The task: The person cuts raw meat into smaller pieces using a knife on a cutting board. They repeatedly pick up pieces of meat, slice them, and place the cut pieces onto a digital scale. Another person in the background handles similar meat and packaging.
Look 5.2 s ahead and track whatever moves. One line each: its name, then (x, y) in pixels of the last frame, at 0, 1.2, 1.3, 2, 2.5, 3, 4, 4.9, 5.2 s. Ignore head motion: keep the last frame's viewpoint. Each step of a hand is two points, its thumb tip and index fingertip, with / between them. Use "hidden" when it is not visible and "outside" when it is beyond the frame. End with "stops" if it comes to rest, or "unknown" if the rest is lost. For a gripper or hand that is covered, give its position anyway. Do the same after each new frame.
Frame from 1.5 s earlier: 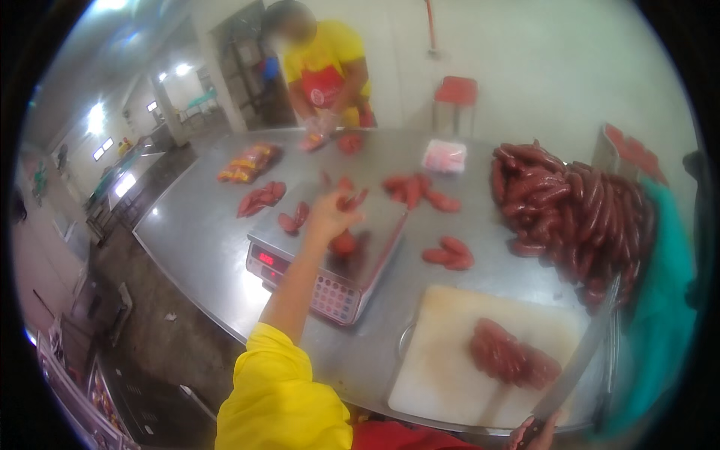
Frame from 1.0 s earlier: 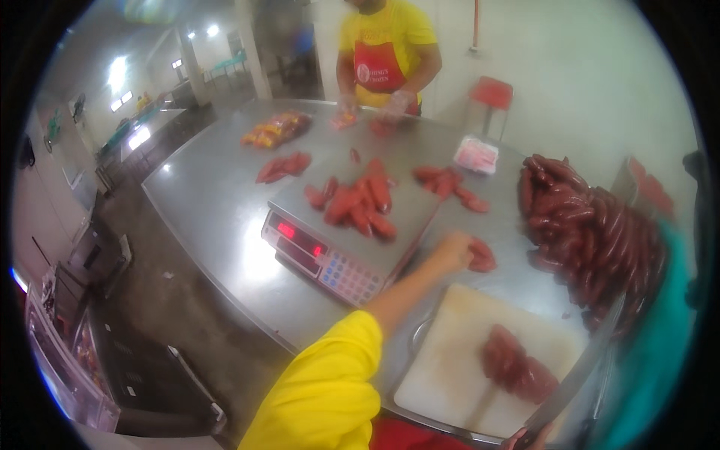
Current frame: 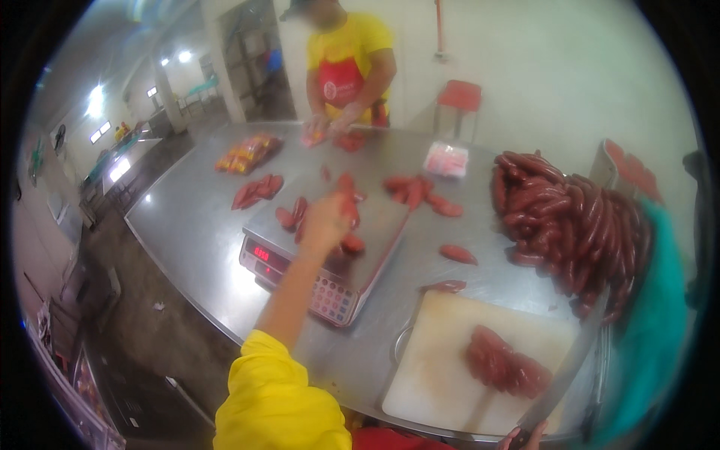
large kitchen knife: (569, 367) (572, 381) (568, 383) outside outside outside (550, 413) (541, 382) (542, 384)
left hand: (351, 219)/(344, 207) (431, 335)/(430, 327) (412, 342)/(412, 336) (444, 286)/(445, 277) (455, 283)/(457, 278) (466, 351)/(480, 343) (349, 231)/(345, 215) (395, 332)/(396, 318) (359, 270)/(360, 258)
right hand: (550, 421)/(515, 434) (551, 434)/(515, 445) (546, 431)/(510, 440) outside outside outside outside (501, 445)/outside (501, 447)/outside

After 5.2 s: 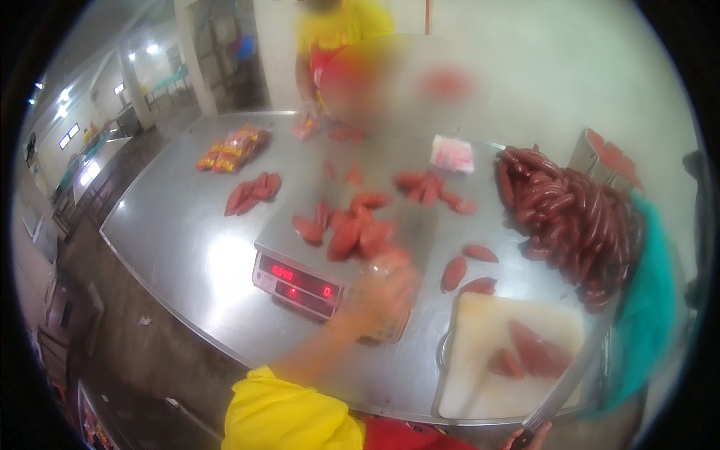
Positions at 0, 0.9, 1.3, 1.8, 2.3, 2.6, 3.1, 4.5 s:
large kitchen knife: (578, 367) (562, 360) (573, 370) (574, 357) (575, 357) (577, 355) (583, 363) (555, 365)
heap of red sausage slices: (351, 229) (351, 229) (351, 229) (351, 229) (346, 236) (322, 228) (255, 237) (243, 232)
left hand: (411, 285)/(412, 273) (440, 229)/(419, 205) (378, 214)/(375, 206) (454, 362)/(459, 352) (412, 267)/(416, 243) (368, 218)/(362, 206) (275, 219)/(267, 213) (246, 243)/(247, 224)
right hand: (553, 423)/(518, 435) (547, 408)/(513, 422) (553, 418)/(517, 432) (553, 410)/(521, 416) (556, 409)/(526, 416) (559, 407)/(527, 419) (557, 416)/(523, 429) (544, 413)/(502, 426)

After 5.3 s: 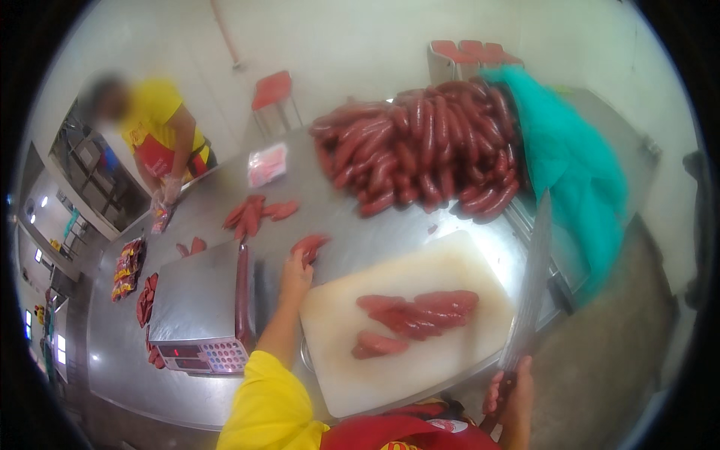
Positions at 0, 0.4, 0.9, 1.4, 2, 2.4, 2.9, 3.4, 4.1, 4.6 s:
large kitchen knife: (529, 306) (536, 293) (527, 286) (535, 282) (538, 298) (533, 300) (490, 313) (487, 295) (465, 298) (473, 299)
three red sausage slices: (308, 246) (320, 242) (265, 244) (196, 300) (196, 300) (196, 300) (196, 300) hidden hidden hidden
handful of red sausage slices: (396, 322) (396, 322) (396, 322) (396, 322) (408, 314) (339, 287) (207, 298) (195, 310) stops
long oval sausage slice: hidden hidden hidden hidden hidden hidden (316, 320) (324, 314) (292, 328) (173, 304)
left hand: (314, 264)/(303, 249) (319, 253)/(318, 234) (266, 258)/(265, 236) (295, 323)/(262, 276) (428, 332)/(432, 301) (343, 308)/(342, 272) (235, 288)/(226, 278) (336, 323)/(330, 304) (295, 333)/(292, 314) (188, 304)/(180, 292)
right hand: (536, 356)/(498, 381) (543, 338)/(513, 366) (539, 317)/(515, 344) (548, 328)/(517, 358) (549, 342)/(518, 369) (540, 341)/(508, 366) (505, 353)/(472, 378) (499, 356)/(468, 380) (483, 354)/(453, 379) (487, 357)/(456, 381)

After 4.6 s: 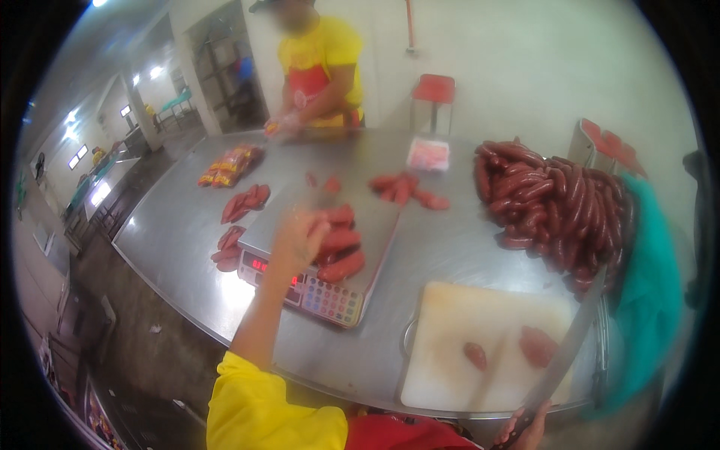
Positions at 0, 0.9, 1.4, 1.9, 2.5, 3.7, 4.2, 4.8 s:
large kitchen knife: (568, 349) (572, 352) (576, 388) (580, 390) (579, 342) (576, 353) (574, 371) (581, 366)
long oval sausage slice: (315, 224) (423, 338) (467, 333) stops
dark red sausage end piece: (476, 355) (476, 355) (476, 355) (465, 359) (358, 249) stops
left hand: (331, 233)/(326, 218) (411, 344)/(411, 333) (456, 340)/(463, 323) (463, 368)/(471, 348) (367, 255)/(358, 238) (333, 220)/(333, 206) (341, 184)/(339, 172) (303, 209)/(296, 206)
right hand: (553, 400)/(519, 412) (557, 402)/(522, 414) (562, 428)/(524, 436) (565, 427)/(529, 434) (565, 395)/(533, 408) (554, 402)/(519, 413) (561, 411)/(524, 420) (562, 408)/(527, 417)

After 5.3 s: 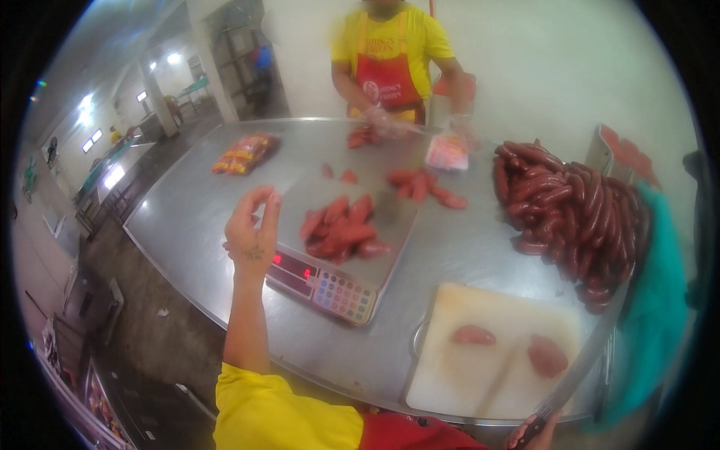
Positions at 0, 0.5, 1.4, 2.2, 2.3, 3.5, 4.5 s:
large kitchen knife: (585, 360) (587, 355) (585, 351) (593, 369) (593, 370) (617, 342) (612, 345)
handful of red sausage slices: (340, 231) (339, 226) (330, 205) (327, 210) stops
long oval sausage slice: (474, 336) (474, 336) (474, 336) (519, 372) (529, 375) hidden hidden
small stack of sausage slices: (548, 355) (548, 355) (548, 355) (548, 355) (548, 358) (515, 281) (480, 259)
left hand: (275, 198)/(268, 191) (394, 269)/(357, 229) (337, 219)/(299, 197) (499, 395)/(520, 363) (507, 400)/(529, 366) (485, 283)/(486, 268) (531, 303)/(523, 296)
right hand: (564, 411)/(531, 418) (567, 406)/(535, 415) (570, 400)/(539, 414) (578, 407)/(543, 420) (580, 404)/(546, 419) (610, 378)/(585, 396) (605, 383)/(581, 398)

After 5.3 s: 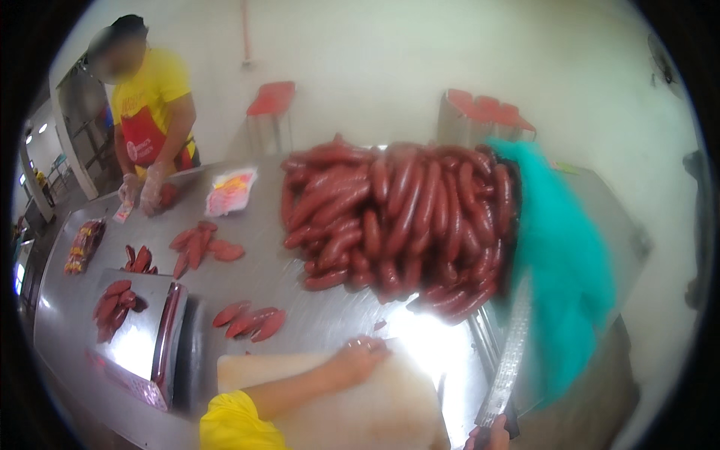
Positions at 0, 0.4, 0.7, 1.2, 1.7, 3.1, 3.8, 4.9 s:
large kitchen knife: (509, 366) (504, 371) (502, 363) (502, 377) (468, 374) (387, 441) (358, 436) outside
whole red sausage: (380, 180) (380, 180) (380, 180) (381, 167) (349, 402) (327, 431) (321, 432) (313, 435)
left hand: (374, 362)/(387, 350) (289, 287)/(288, 276) (352, 205)/(353, 189) (380, 177)/(372, 167) (343, 418)/(333, 389) (347, 435)/(342, 434) (335, 439)/(328, 437) (308, 442)/(302, 438)
right hand: (504, 412)/(470, 436) (502, 412)/(470, 434) (498, 412)/(468, 435) (495, 423)/(465, 442) (485, 425)/(459, 446) (451, 449)/(472, 448) (390, 443)/(409, 447) outside

